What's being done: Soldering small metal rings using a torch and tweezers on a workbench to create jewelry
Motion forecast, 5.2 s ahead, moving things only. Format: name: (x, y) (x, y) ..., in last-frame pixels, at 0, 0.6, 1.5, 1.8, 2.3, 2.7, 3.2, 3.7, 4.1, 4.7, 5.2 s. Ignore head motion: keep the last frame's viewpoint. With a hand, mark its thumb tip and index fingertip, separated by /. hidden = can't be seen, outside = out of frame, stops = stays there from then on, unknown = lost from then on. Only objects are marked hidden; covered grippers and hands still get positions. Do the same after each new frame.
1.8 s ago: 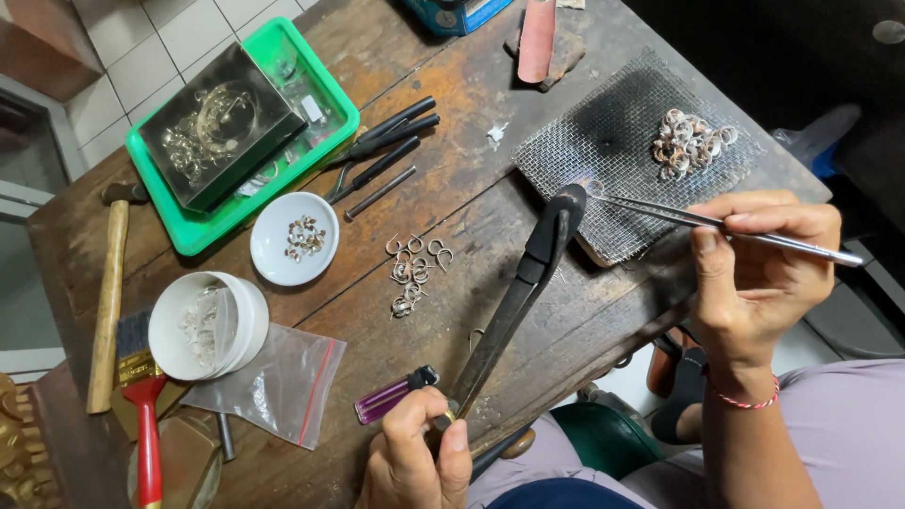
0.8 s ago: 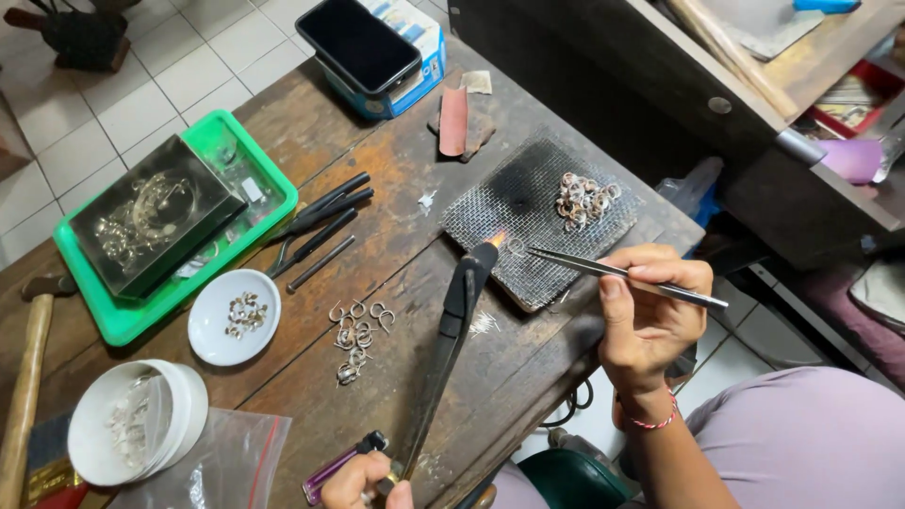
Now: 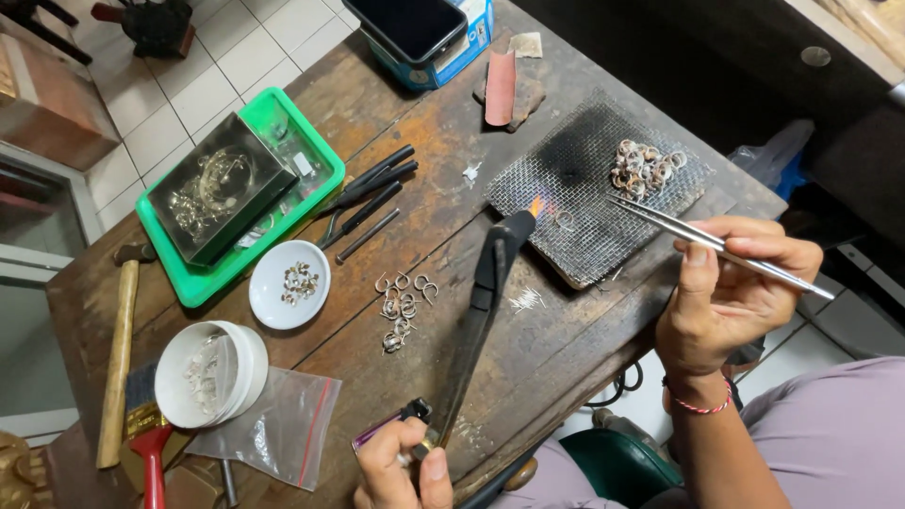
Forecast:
black soldering torch: (474, 328) (485, 326) (477, 325) (486, 334) (487, 332) (497, 337) (490, 331) (466, 323) (488, 329) stops
steel tweezers: (721, 247) (706, 264) (635, 352) (549, 412) (652, 354) (700, 260) (697, 245) (702, 243) (687, 257) stops
small open silver ring: hidden hidden hidden (463, 373) (525, 310) (578, 256) stops
left hand: (431, 451)/(413, 433) (437, 457)/(420, 435) (433, 467)/(412, 432) (436, 473)/(414, 436) (436, 462)/(417, 433) (440, 464)/(420, 440) (438, 455)/(420, 438) (425, 448)/(409, 429) (438, 449)/(423, 435) stops
right hand: (704, 238)/(739, 249) (686, 257)/(727, 265) (609, 339)/(646, 349) (524, 407)/(545, 408) (614, 349)/(662, 354) (667, 254)/(720, 258) (675, 239)/(721, 247) (682, 238)/(728, 248) (666, 251)/(709, 257) (666, 250)/(707, 255) (665, 246)/(702, 253)

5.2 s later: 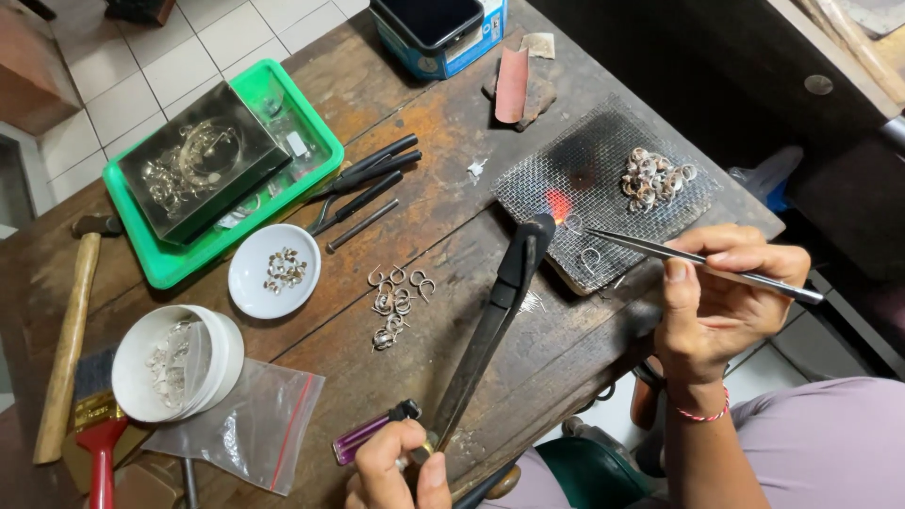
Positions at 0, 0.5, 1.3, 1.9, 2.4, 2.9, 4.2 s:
black soldering torch: (493, 325) (498, 326) (473, 324) (503, 329) (495, 327) (510, 331) (508, 330)
left hand: (433, 454)/(417, 437) (432, 458)/(415, 440) (420, 467)/(397, 449) (437, 456)/(414, 441) stops

